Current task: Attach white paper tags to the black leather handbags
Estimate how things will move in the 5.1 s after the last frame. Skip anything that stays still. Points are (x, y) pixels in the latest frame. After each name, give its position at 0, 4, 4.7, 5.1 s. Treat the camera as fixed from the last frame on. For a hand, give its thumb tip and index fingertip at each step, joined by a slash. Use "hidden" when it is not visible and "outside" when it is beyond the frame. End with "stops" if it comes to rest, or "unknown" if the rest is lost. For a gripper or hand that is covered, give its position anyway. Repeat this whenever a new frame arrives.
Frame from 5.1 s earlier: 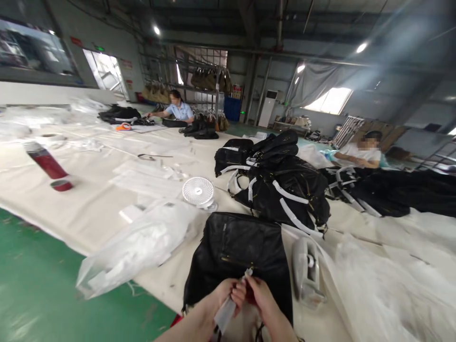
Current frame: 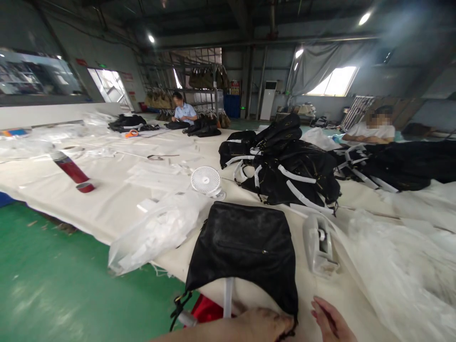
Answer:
black leather handbag: (246, 249) (262, 238) (264, 237) (251, 238)
white paper sleeve: hidden (236, 300) (130, 310) outside
clear plastic bag of white paper sleeves: (157, 231) (182, 231) stops
left hand: outside/(292, 325) (153, 260)/(144, 260) (138, 285)/(140, 295) (160, 290)/(161, 299)
right hand: (314, 304)/(312, 300) (241, 268)/(230, 275) (208, 255)/(210, 263) (199, 270)/(202, 272)

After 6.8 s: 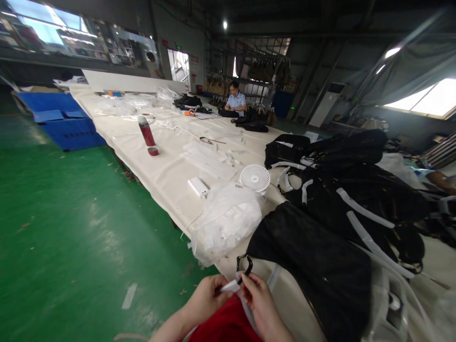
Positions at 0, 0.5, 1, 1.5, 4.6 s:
black leather handbag: (313, 264) (316, 264) (317, 266) (321, 271) (320, 263)
white paper sleeve: (229, 287) (229, 285) (236, 279) (222, 300) (234, 272)
left hand: (228, 295)/(226, 297) (230, 286)/(225, 296) (235, 280)/(234, 289) (235, 274)/(229, 282) (249, 247)/(247, 258)
right hand: (242, 275)/(241, 281) (244, 273)/(246, 280) (243, 273)/(244, 278) (245, 254)/(249, 262) unknown

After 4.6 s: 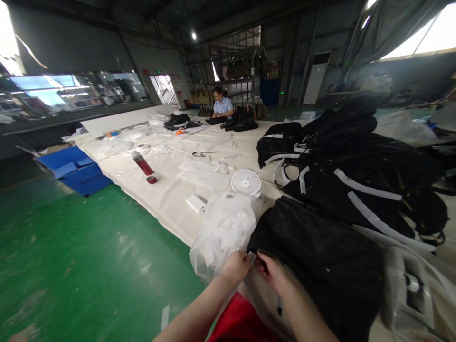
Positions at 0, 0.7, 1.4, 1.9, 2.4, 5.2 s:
black leather handbag: (321, 258) (319, 259) (318, 259) (317, 256) (317, 259) (310, 250)
white paper sleeve: (239, 283) (235, 290) (232, 296) (233, 290) (216, 285) (233, 304)

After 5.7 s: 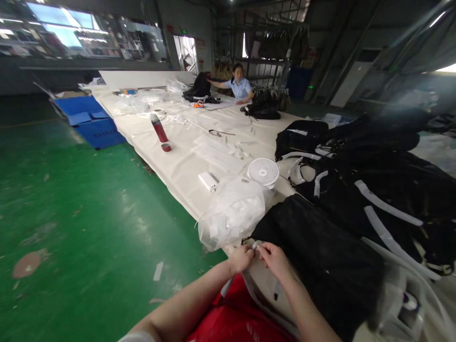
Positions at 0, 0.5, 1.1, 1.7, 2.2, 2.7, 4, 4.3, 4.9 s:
black leather handbag: (317, 256) (320, 254) (315, 253) (310, 250) (317, 257) (317, 257) (317, 259) (316, 258) (322, 260)
white paper sleeve: (228, 285) (229, 284) (234, 284) (250, 261) (247, 256) (217, 274) (231, 294) (230, 296) (241, 289)
left hand: (253, 252)/(253, 259) (255, 243)/(252, 255) (256, 247)/(254, 258) unknown
right hand: (258, 246)/(258, 254) (257, 252)/(256, 257) (252, 254)/(251, 257) (248, 253)/(250, 257) (255, 256)/(255, 262) (250, 254)/(253, 272) (250, 260)/(249, 268) (251, 256)/(245, 266) (254, 250)/(253, 258)

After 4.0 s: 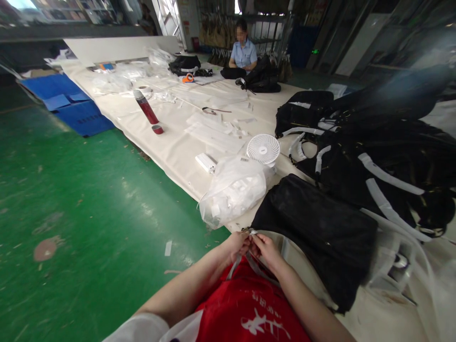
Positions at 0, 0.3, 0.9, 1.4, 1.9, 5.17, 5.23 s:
black leather handbag: (317, 230) (316, 229) (322, 231) (319, 231) (314, 222) (423, 162) (423, 162)
white paper sleeve: (235, 264) (235, 266) (245, 259) (236, 244) (286, 258) hidden hidden
left hand: (251, 232)/(250, 239) (253, 239)/(249, 241) (241, 246)/(250, 274) (235, 260)/(232, 271) (289, 324)/(293, 296) (251, 213)/(252, 213) (254, 223)/(252, 219)
right hand: (252, 234)/(251, 241) (253, 231)/(248, 240) (255, 226)/(255, 233) (275, 232)/(267, 238) (321, 270)/(322, 249) (339, 294)/(320, 271) (337, 296)/(319, 273)

